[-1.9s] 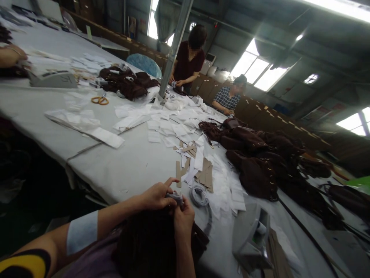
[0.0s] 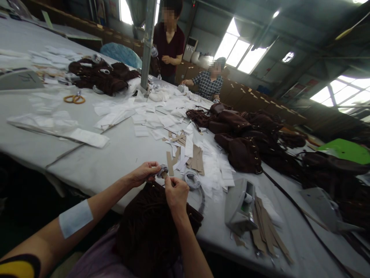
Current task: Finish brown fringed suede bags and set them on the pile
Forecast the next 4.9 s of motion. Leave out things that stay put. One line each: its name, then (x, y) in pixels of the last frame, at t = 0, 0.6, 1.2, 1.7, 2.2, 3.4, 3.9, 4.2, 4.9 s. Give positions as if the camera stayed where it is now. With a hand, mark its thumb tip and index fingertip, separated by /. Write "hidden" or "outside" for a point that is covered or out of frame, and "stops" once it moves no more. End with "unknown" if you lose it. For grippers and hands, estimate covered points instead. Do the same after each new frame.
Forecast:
brown fringed suede bag: (156, 228) (156, 228) (154, 227) (152, 227) (148, 225) (151, 223) (152, 223) (152, 220) (153, 213)
left hand: (162, 167)/(157, 171) (165, 171)/(160, 174) (168, 182)/(165, 174) (166, 190)/(167, 174) (166, 194)/(165, 182) (166, 194)/(168, 185) (168, 193)/(169, 180) (168, 191)/(170, 179) (167, 175)/(162, 179)
right hand: (167, 176)/(165, 184) (167, 177)/(166, 179) (168, 183)/(170, 177) (168, 187)/(169, 180) (171, 188)/(171, 180) (172, 181)/(169, 183) (171, 179)/(169, 185) (171, 178)/(170, 184) (181, 170)/(178, 166)

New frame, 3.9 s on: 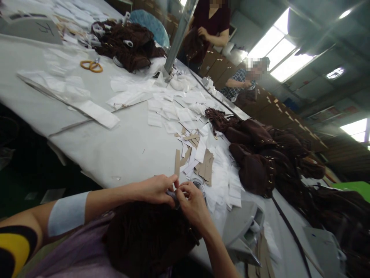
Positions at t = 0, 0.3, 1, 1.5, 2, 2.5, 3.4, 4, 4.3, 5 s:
brown fringed suede bag: (149, 238) (150, 233) (153, 229) (148, 233) (147, 236) (147, 238) (145, 243) (146, 239) (146, 240) (147, 242)
left hand: (174, 206)/(178, 190) (174, 203)/(178, 189) (177, 186)/(170, 187) (177, 191)/(174, 190) (170, 200)/(173, 200) (170, 198)/(172, 199) (177, 178)/(171, 187) (179, 176)/(173, 182) (181, 193)/(177, 194) (178, 194)/(178, 195)
right hand: (180, 189)/(176, 196) (180, 188)/(177, 194) (195, 184)/(192, 177) (182, 199)/(174, 194) (178, 192)/(176, 192) (178, 191)/(182, 185) (177, 195)/(175, 186) (174, 194)/(175, 187) (175, 193)/(176, 186) (185, 189)/(186, 178)

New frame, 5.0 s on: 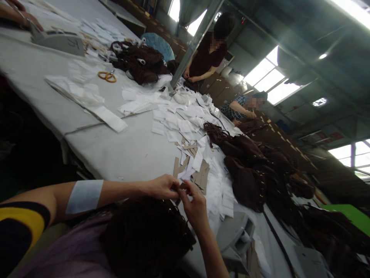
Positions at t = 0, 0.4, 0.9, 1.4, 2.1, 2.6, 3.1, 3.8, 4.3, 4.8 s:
brown fringed suede bag: (147, 236) (147, 235) (146, 232) (149, 239) (156, 243) (158, 245) (161, 251) (161, 254) (153, 252) (152, 251)
white and tan card strip: (177, 189) (179, 188) (178, 187) (178, 185) (177, 185) (175, 185) (173, 188) (176, 191) (177, 194) (176, 197)
left hand: (177, 196)/(176, 197) (179, 194)/(174, 197) (183, 182)/(176, 189) (182, 183)/(179, 190) (180, 183)/(178, 190) (175, 181)/(172, 186) (177, 189)/(172, 193) (178, 193)/(173, 197) (182, 198)/(181, 199) (181, 201)/(179, 202)
right hand: (183, 191)/(185, 182) (183, 192)/(179, 191) (180, 193)/(176, 184) (180, 189)/(181, 184) (179, 195)/(179, 183) (201, 222)/(207, 210) unknown

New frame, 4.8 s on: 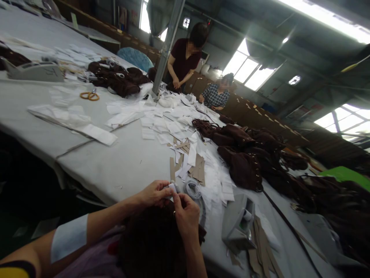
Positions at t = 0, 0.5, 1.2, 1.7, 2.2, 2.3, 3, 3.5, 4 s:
brown fringed suede bag: (157, 241) (158, 240) (159, 238) (159, 238) (164, 236) (164, 237) (169, 238) (167, 237) (165, 240)
white and tan card strip: (172, 189) (170, 188) (170, 187) (171, 187) (168, 184) (168, 185) (169, 187) (157, 173) (156, 170)
left hand: (176, 191)/(176, 194) (172, 182)/(173, 191) (171, 182)/(175, 190) (171, 182)/(171, 194) (169, 184)/(169, 191) (170, 185)/(171, 191) (172, 196)/(174, 189) (160, 172)/(164, 177) (162, 173)/(158, 176)
right hand: (174, 192)/(173, 199) (172, 191)/(169, 190) (174, 187)/(178, 185) (175, 190)/(174, 191) (168, 191)/(169, 182) (168, 192)/(171, 182) (161, 200)/(166, 187) (185, 207)/(188, 198) (178, 223)/(171, 235)

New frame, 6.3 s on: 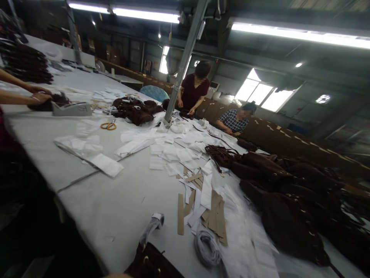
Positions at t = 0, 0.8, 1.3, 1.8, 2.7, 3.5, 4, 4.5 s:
brown fringed suede bag: (151, 266) (151, 266) outside outside outside outside outside outside
white tissue paper sheet: (156, 162) (156, 166) outside outside outside outside outside outside

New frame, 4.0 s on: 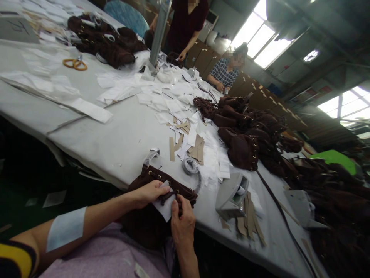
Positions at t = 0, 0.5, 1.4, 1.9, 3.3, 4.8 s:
white tissue paper sheet: (165, 202) (171, 198) (171, 193) (167, 198) (166, 196) (162, 202)
left hand: (174, 188)/(169, 196) (172, 193)/(171, 198) (172, 194)/(173, 191) (173, 192)/(171, 192) (165, 192)/(168, 188) (173, 196)/(168, 203)
right hand: (177, 202)/(176, 197) (171, 202)/(169, 205) (171, 196)/(168, 196) (177, 200)/(172, 203) (170, 187)/(171, 200) (237, 214)/(224, 215)

